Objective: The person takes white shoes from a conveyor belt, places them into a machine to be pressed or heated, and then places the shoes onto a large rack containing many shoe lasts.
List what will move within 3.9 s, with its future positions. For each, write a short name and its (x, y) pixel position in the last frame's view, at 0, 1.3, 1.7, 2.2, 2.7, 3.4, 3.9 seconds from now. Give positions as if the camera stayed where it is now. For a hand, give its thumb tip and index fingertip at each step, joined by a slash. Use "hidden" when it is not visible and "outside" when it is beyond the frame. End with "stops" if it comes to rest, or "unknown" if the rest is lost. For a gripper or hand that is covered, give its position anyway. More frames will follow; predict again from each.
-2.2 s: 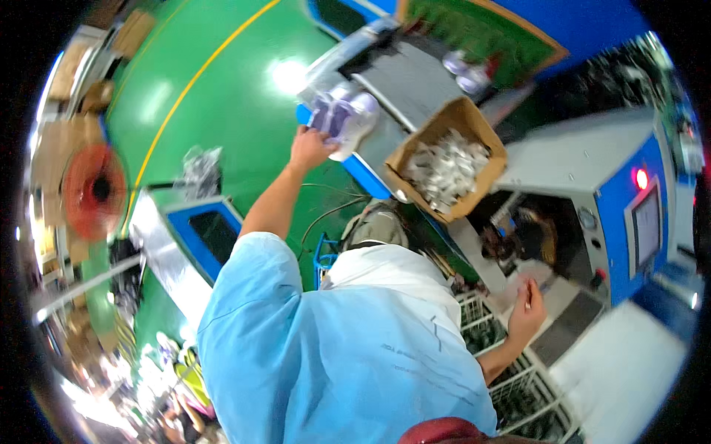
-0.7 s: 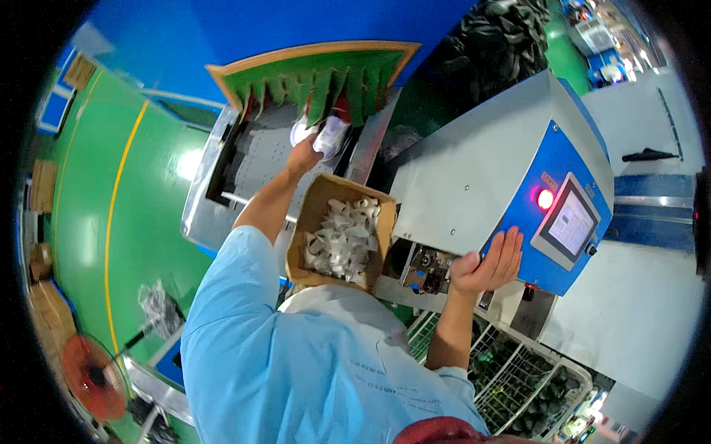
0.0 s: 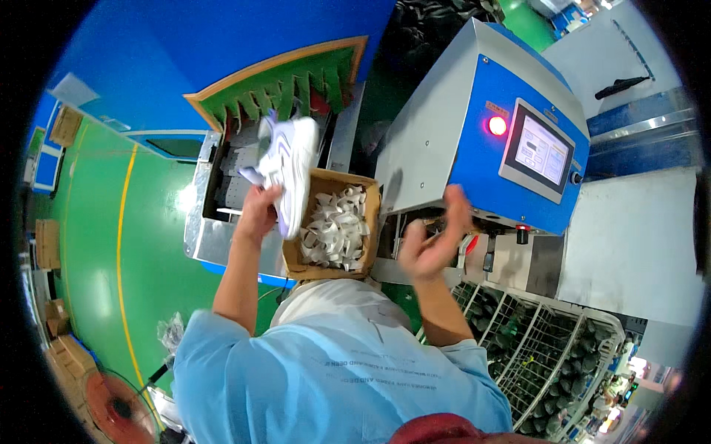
white and purple sneaker: (289, 169) (486, 321) (457, 321) (471, 292) (451, 250) (460, 276) (414, 326)
dark green shoe last: hidden (458, 277) (414, 304) hidden hidden (460, 240) (441, 254)
left hand: (280, 190)/(284, 171) (406, 280)/(410, 292) (421, 290)/(416, 288) (434, 306)/(432, 298) (416, 269)/(418, 273) (423, 271)/(422, 278) (402, 303)/(404, 310)
right hand: (417, 221)/(455, 199) (485, 303)/(471, 283) (442, 318)/(447, 279) (467, 280)/(478, 259) (437, 250)/(461, 223) (440, 289)/(466, 270) (439, 282)/(439, 270)

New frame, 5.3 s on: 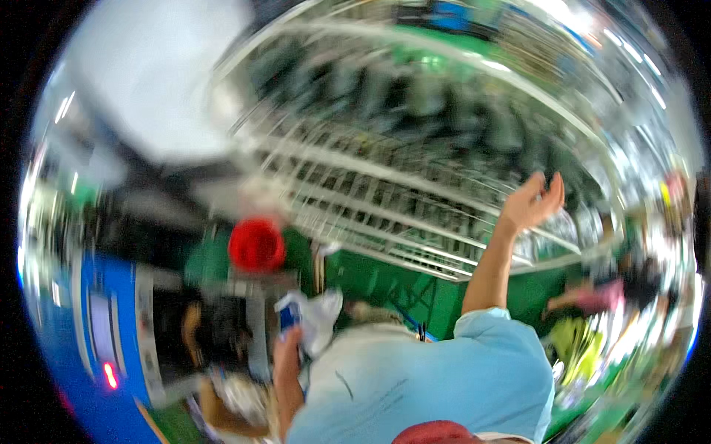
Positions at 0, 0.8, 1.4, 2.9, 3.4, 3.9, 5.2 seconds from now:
white and purple sneaker: (314, 317) outside outside stops
white and purple sneaker: (201, 421) (201, 421) (194, 416) (234, 333) (216, 328) (204, 333) (291, 350)
dark green shoe last: (189, 419) (189, 419) (188, 422) (221, 339) hidden hidden (396, 225)
left hand: (296, 330)/(299, 330) outside (201, 416)/(200, 417) (250, 365)/(249, 360) (242, 342)/(247, 337) (239, 379)/(249, 373) (265, 344)/(277, 341)
right hand: (539, 172)/(554, 172) (141, 378)/(130, 365) (149, 379)/(136, 366) (233, 325)/(225, 302) (219, 333)/(197, 312) (212, 331)/(188, 313) (388, 267)/(415, 240)

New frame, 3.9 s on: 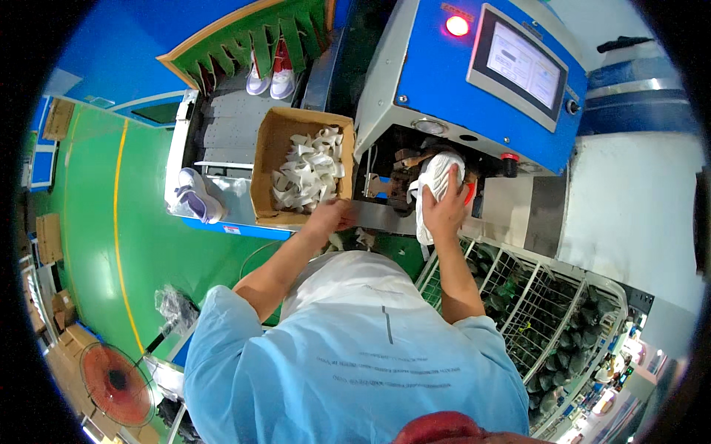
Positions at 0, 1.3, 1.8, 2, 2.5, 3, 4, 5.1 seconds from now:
white and purple sneaker: (198, 196) (198, 196) (198, 196) (198, 196) (198, 196) (198, 196) (235, 441) hidden
white and purple sneaker: (437, 191) (441, 339) (467, 382) (467, 377) (464, 335) (215, 207) (235, 429) hidden
white and purple sneaker: (282, 80) (282, 80) (282, 80) (282, 80) (282, 80) (282, 80) (282, 80) (282, 114)
dark green shoe last: hidden (501, 385) outside outside outside hidden hidden hidden
left hand: (348, 196)/(352, 205) (399, 244)/(390, 244) (432, 291)/(422, 278) (429, 288)/(419, 277) (389, 249)/(382, 240) (233, 223)/(234, 220) (245, 440)/outside (281, 117)/(270, 109)
right hand: (427, 189)/(457, 167) (483, 385)/(488, 393) outside outside outside (528, 356)/(532, 353) (408, 195)/(406, 179) (416, 139)/(454, 108)

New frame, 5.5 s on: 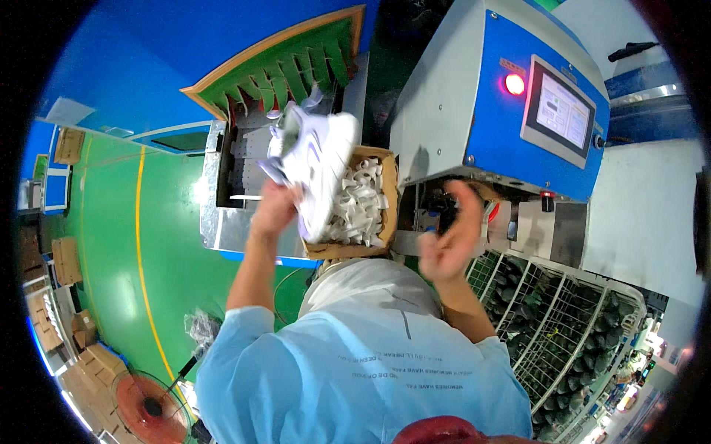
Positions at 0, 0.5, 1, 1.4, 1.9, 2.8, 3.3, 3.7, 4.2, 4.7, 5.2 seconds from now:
white and purple sneaker: (317, 166) (458, 244) (469, 280) (465, 289) (482, 236) (479, 220) (433, 303) (394, 267) (446, 313) (455, 337) (437, 318)
dark green shoe last: (289, 133) (383, 206) (454, 265) (444, 276) hidden hidden (461, 238) (485, 282) outside outside hidden
left hand: (303, 191)/(303, 168) (431, 257)/(409, 234) (434, 260)/(439, 274) (445, 284)/(436, 263) (453, 251)/(455, 249) (396, 237)/(396, 239) (437, 276)/(440, 284) (400, 254)/(401, 261) (461, 313)/(455, 308) (470, 338)/(463, 336) (434, 315)/(433, 312)
right hand: (422, 232)/(463, 188) (453, 289)/(508, 234) (490, 287)/(476, 254) (477, 295)/(475, 256) (477, 236)/(502, 207) (466, 233)/(490, 212) (463, 276)/(474, 266) (465, 312)/(485, 293) outside outside outside

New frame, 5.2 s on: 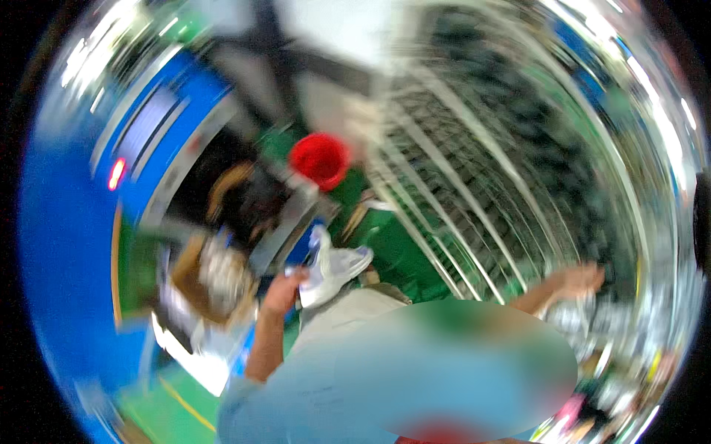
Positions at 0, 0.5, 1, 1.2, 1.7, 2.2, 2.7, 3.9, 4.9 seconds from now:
white and purple sneaker: (331, 270) (213, 351) (210, 362) stops
white and purple sneaker: (174, 288) (174, 288) (171, 289) (173, 281) (157, 297) (250, 251) (268, 225) (253, 206) (259, 209)
dark green shoe last: (162, 281) (162, 281) (159, 280) (166, 276) hidden hidden hidden hidden (231, 213)
left hand: (302, 275)/(308, 273) (226, 351)/(227, 357) (192, 297)/(182, 302) (186, 276)/(179, 281) (159, 305)/(163, 301) (239, 273)/(235, 278) (256, 231)/(268, 231) (262, 238)/(270, 238) (276, 239)/(278, 247)
right hand: (595, 264)/(603, 267) (263, 163)/(265, 153) (148, 214)/(142, 190) (159, 216)/(149, 191) (161, 265)/(137, 236) (242, 234)/(233, 252) (282, 225)/(272, 204) (260, 211)/(243, 179) (263, 201)/(264, 176)

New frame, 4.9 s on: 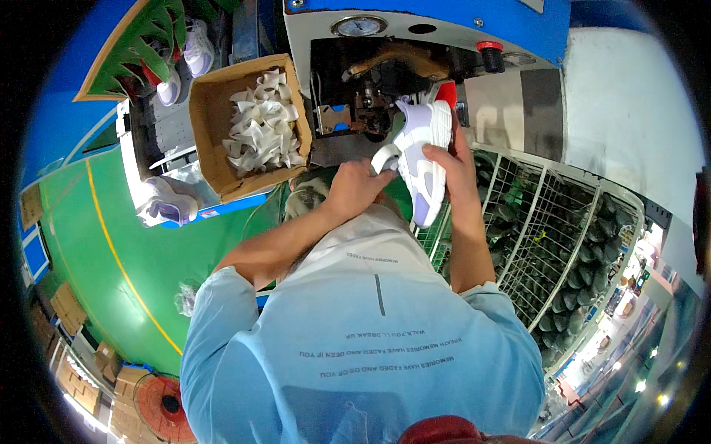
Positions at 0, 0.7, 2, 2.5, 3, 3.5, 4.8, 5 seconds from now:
white and purple sneaker: (167, 202) (167, 202) (167, 202) (167, 202) (167, 202) (170, 216) (293, 287) (293, 287)
white and purple sneaker: (424, 155) (400, 110) (336, 182) (388, 193) (165, 176) (175, 210) (313, 381) (296, 384)
dark green shoe last: (397, 125) hidden (503, 200) (610, 259) hidden hidden hidden hidden
left hand: (392, 181)/(378, 181) (355, 158)/(359, 165) (312, 155)/(328, 164) (368, 193)/(366, 177) (181, 219)/(178, 209) (192, 233)/(184, 231) (325, 379)/(328, 382) (312, 376)/(316, 378)
right hand: (429, 147)/(442, 112) (390, 102)/(412, 72) (499, 228)/(503, 202) (604, 267)/(608, 258) (562, 211)/(556, 209) (454, 103)/(444, 94) (315, 238)/(307, 222) (312, 243)/(302, 230)

